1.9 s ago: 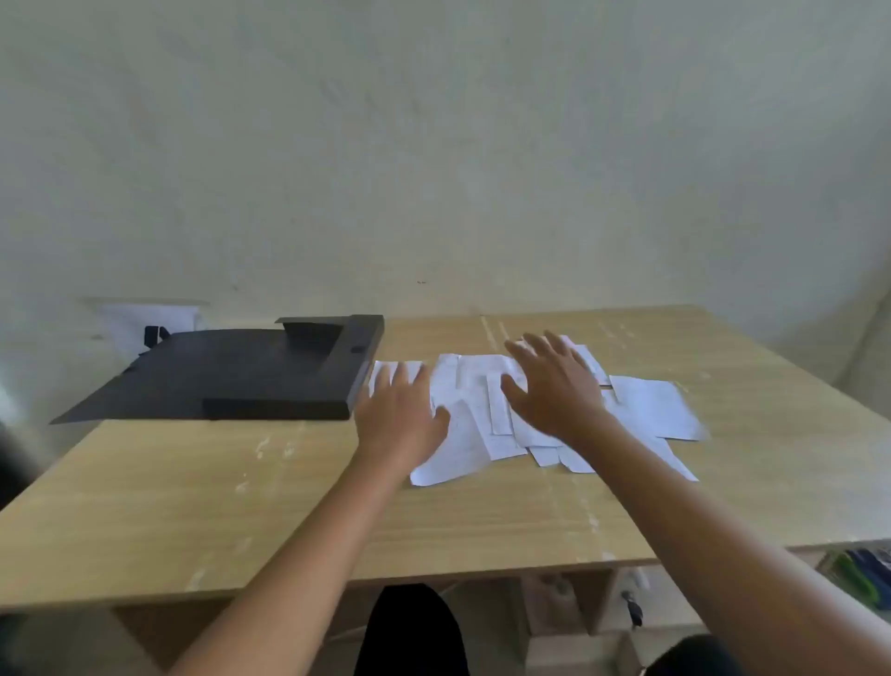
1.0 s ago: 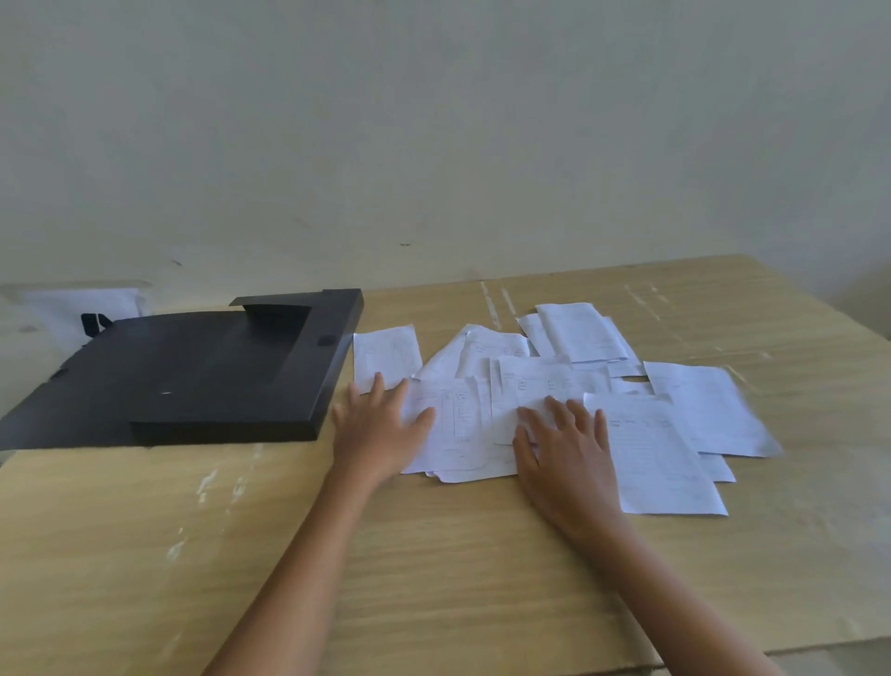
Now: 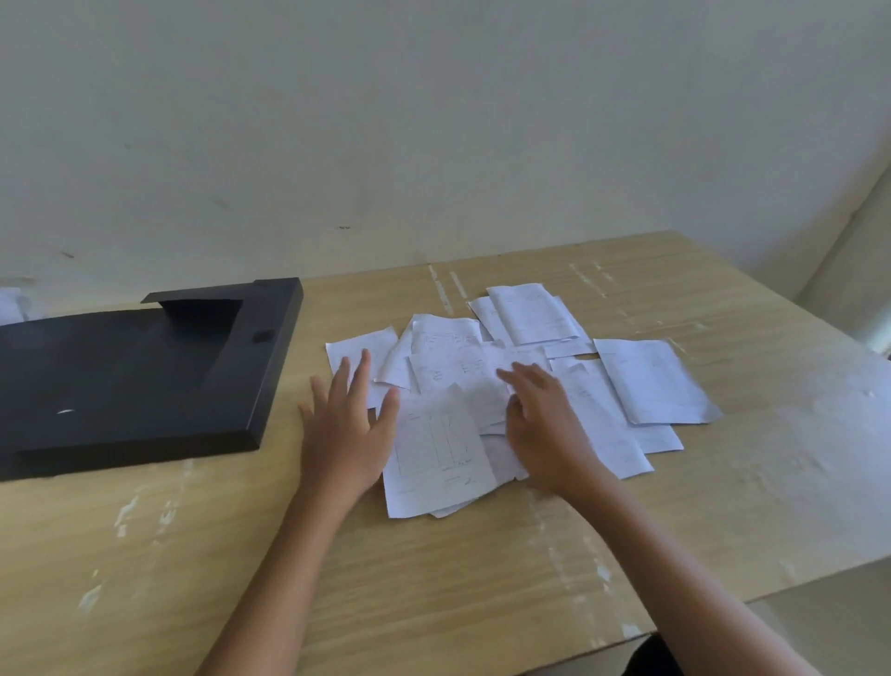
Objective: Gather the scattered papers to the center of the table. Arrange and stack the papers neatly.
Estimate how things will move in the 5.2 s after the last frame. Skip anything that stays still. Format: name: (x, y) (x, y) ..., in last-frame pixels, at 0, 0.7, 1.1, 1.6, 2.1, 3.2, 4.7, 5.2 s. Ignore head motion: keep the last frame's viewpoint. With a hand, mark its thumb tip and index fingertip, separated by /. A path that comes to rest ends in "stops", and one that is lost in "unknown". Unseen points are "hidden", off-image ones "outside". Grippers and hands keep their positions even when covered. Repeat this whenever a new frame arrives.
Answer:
pile of white paper slips: (501, 397) (505, 393) (505, 398) (497, 392) (516, 389) (493, 369) (513, 359) (521, 353)
left hand: (392, 388)/(366, 352) (589, 408)/(563, 368) (481, 408)/(479, 367) (578, 411)/(536, 371) (576, 352)/(541, 322) (483, 306)/(467, 315) (545, 308)/(529, 287) (544, 306)/(535, 282)
right hand: (514, 397)/(501, 367) (649, 380)/(665, 377) (596, 401)/(645, 399) (600, 397)/(640, 380) (655, 345)/(657, 350) (597, 302)/(582, 318) (574, 310)/(578, 308) (567, 313)/(569, 309)

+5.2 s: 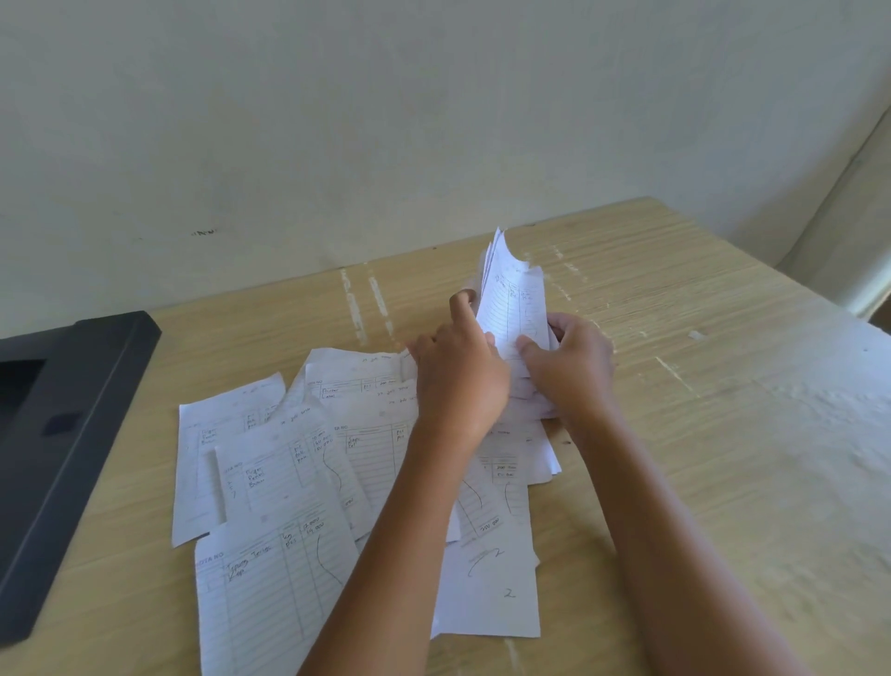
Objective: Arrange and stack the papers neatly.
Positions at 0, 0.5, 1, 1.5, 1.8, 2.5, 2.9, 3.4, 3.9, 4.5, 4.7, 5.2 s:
pile of white paper slips: (459, 397) (484, 364) (343, 459) (338, 526) (357, 517) (371, 527) (353, 544) (352, 571) (353, 554) (281, 534) (275, 567) (252, 567)
left hand: (485, 331)/(471, 295) (480, 314)/(447, 261) (288, 408)/(260, 354) (242, 543)/(213, 502) (241, 514)/(232, 484) (255, 526)/(227, 464) (281, 596)/(256, 512) (239, 636)/(228, 610) (290, 536)/(256, 604) (220, 551)/(221, 528) (232, 585)/(215, 533) (152, 563)/(143, 504)
right hand: (518, 335)/(521, 326) (526, 311)/(530, 285) (388, 399)/(395, 353) (407, 481)/(416, 428) (479, 473)/(465, 452) (527, 455)/(517, 421) (479, 587)/(481, 577) (490, 600)/(485, 594) (466, 574)/(450, 555) (402, 492)/(413, 440) (341, 456)/(316, 458) (300, 482)/(291, 461)

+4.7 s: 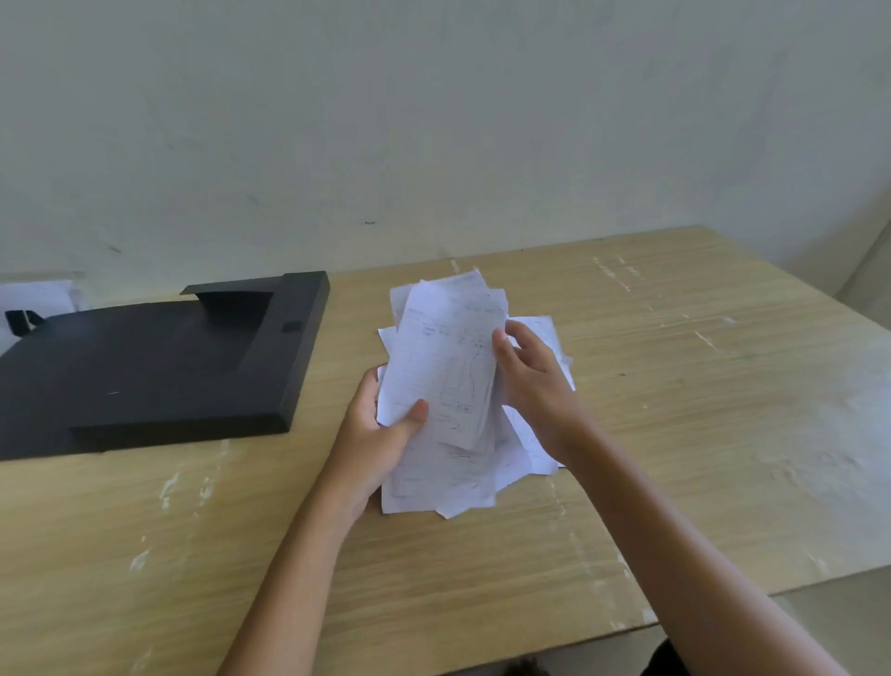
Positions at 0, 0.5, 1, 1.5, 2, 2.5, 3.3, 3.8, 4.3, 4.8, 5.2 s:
pile of white paper slips: (450, 390) (441, 384) (438, 335) (433, 350) (492, 387) (498, 392) stops
left hand: (427, 395)/(416, 371) (397, 369)/(397, 336) (401, 361)/(378, 333) (407, 349)/(405, 349) (473, 358)/(448, 353) (422, 370)/(399, 356) (453, 362)/(438, 340) (436, 377)/(404, 376) (455, 389)/(431, 381) (469, 371)/(447, 371) (428, 377)/(411, 378)
right hand: (496, 329)/(476, 336) (472, 342)/(460, 337) (466, 333)/(459, 301) (459, 369)/(450, 344) (579, 376)/(585, 369) (568, 376)/(568, 361) (567, 375)/(569, 356) (580, 371)/(562, 363) (585, 373)/(559, 370) (579, 373)/(558, 368) (561, 371)/(564, 359)

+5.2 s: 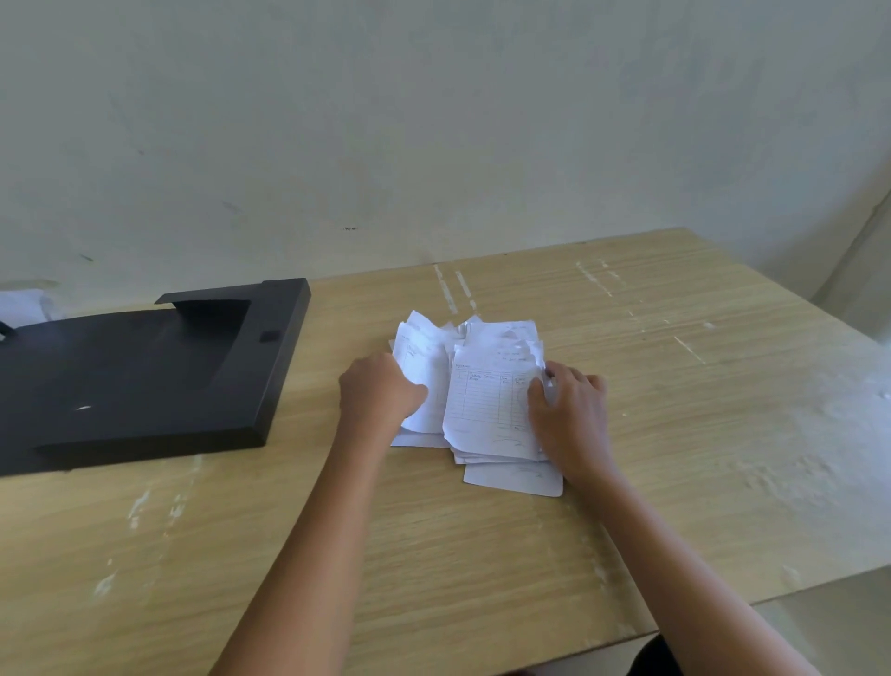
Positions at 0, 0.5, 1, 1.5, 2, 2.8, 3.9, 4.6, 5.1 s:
pile of white paper slips: (480, 400) (484, 400) (492, 390) (477, 390) (505, 401) (501, 405) (520, 410) stops
left hand: (408, 387)/(389, 389) (427, 377)/(413, 372) (445, 359)/(417, 359) (366, 312)/(356, 316) (482, 373)/(437, 367) (435, 351)/(425, 341) (514, 375)/(471, 381) (503, 370)/(472, 355) (504, 374)/(489, 368)
right hand: (540, 380)/(544, 367) (522, 386)/(539, 376) (515, 390)/(542, 371) (516, 387)/(542, 368) (571, 390)/(560, 396) (543, 404)/(553, 384) (555, 380)/(549, 377) (541, 393)/(544, 382) (543, 391)/(543, 377)

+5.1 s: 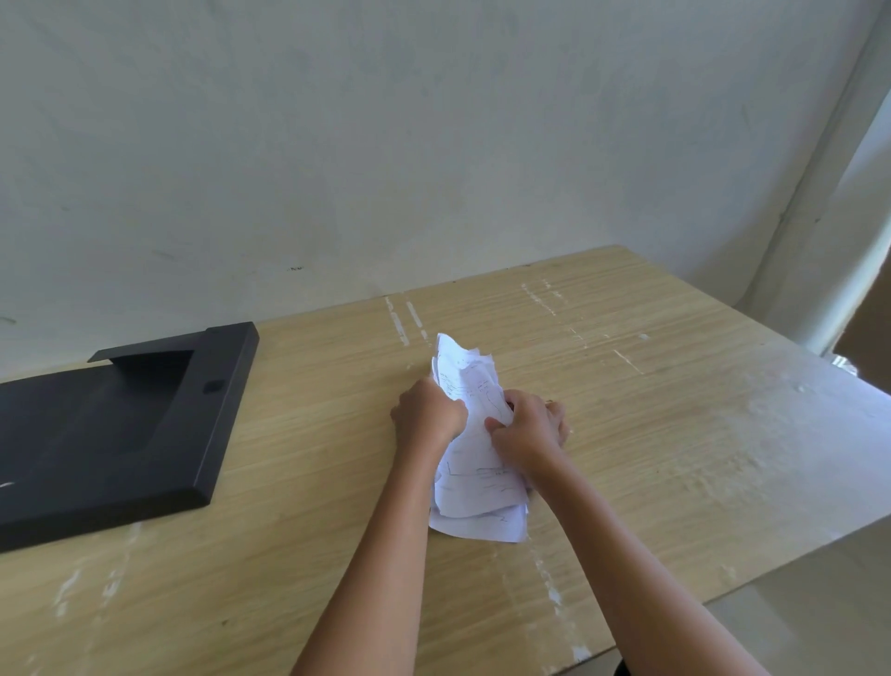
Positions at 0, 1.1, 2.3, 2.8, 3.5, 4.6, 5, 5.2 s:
pile of white paper slips: (476, 439) (422, 369) (410, 350) (398, 335) (403, 347) (406, 354) (395, 360) (406, 362)
left hand: (455, 402)/(441, 398) (408, 387)/(376, 356) (395, 370)/(389, 339) (395, 366)/(366, 341) (397, 372)/(366, 344) (394, 373)/(389, 354) (403, 381)/(392, 360) (398, 374)/(394, 366)
right hand: (494, 415)/(494, 401) (448, 403)/(443, 373) (472, 329)/(433, 319) (419, 341)/(417, 336) (412, 359)/(423, 336) (423, 326)/(437, 279) (379, 330)/(382, 291) (400, 318)/(418, 271)

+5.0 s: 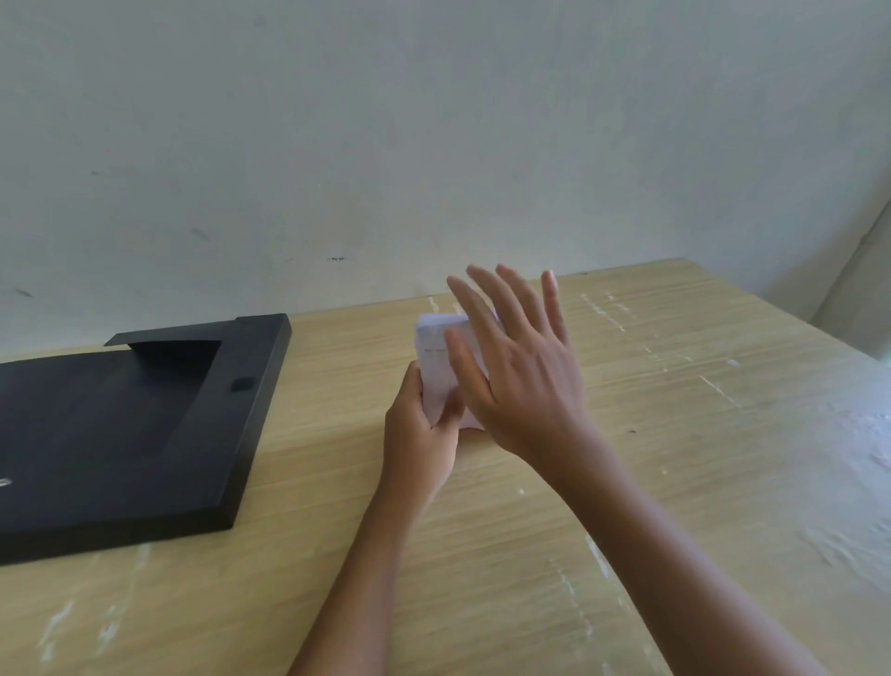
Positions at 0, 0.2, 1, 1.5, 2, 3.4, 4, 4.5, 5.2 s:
pile of white paper slips: (462, 371) (471, 373) (478, 383) (488, 397) (483, 397) (475, 396) (465, 403) (454, 399) (452, 405)
left hand: (463, 395)/(452, 370) (460, 387)/(456, 378) (437, 383)/(442, 360) (437, 396)/(435, 370) (438, 407)/(431, 382) (439, 374)/(446, 367) (439, 419)/(425, 405) (437, 436)/(427, 429) (422, 439)/(417, 427)
right hand: (456, 334)/(457, 288) (483, 321)/(506, 266) (509, 379)/(535, 326) (521, 393)/(530, 379) (512, 408)/(532, 383) (508, 394)/(498, 380) (476, 417)/(485, 412) (476, 429)/(481, 431) (480, 437)/(475, 415)

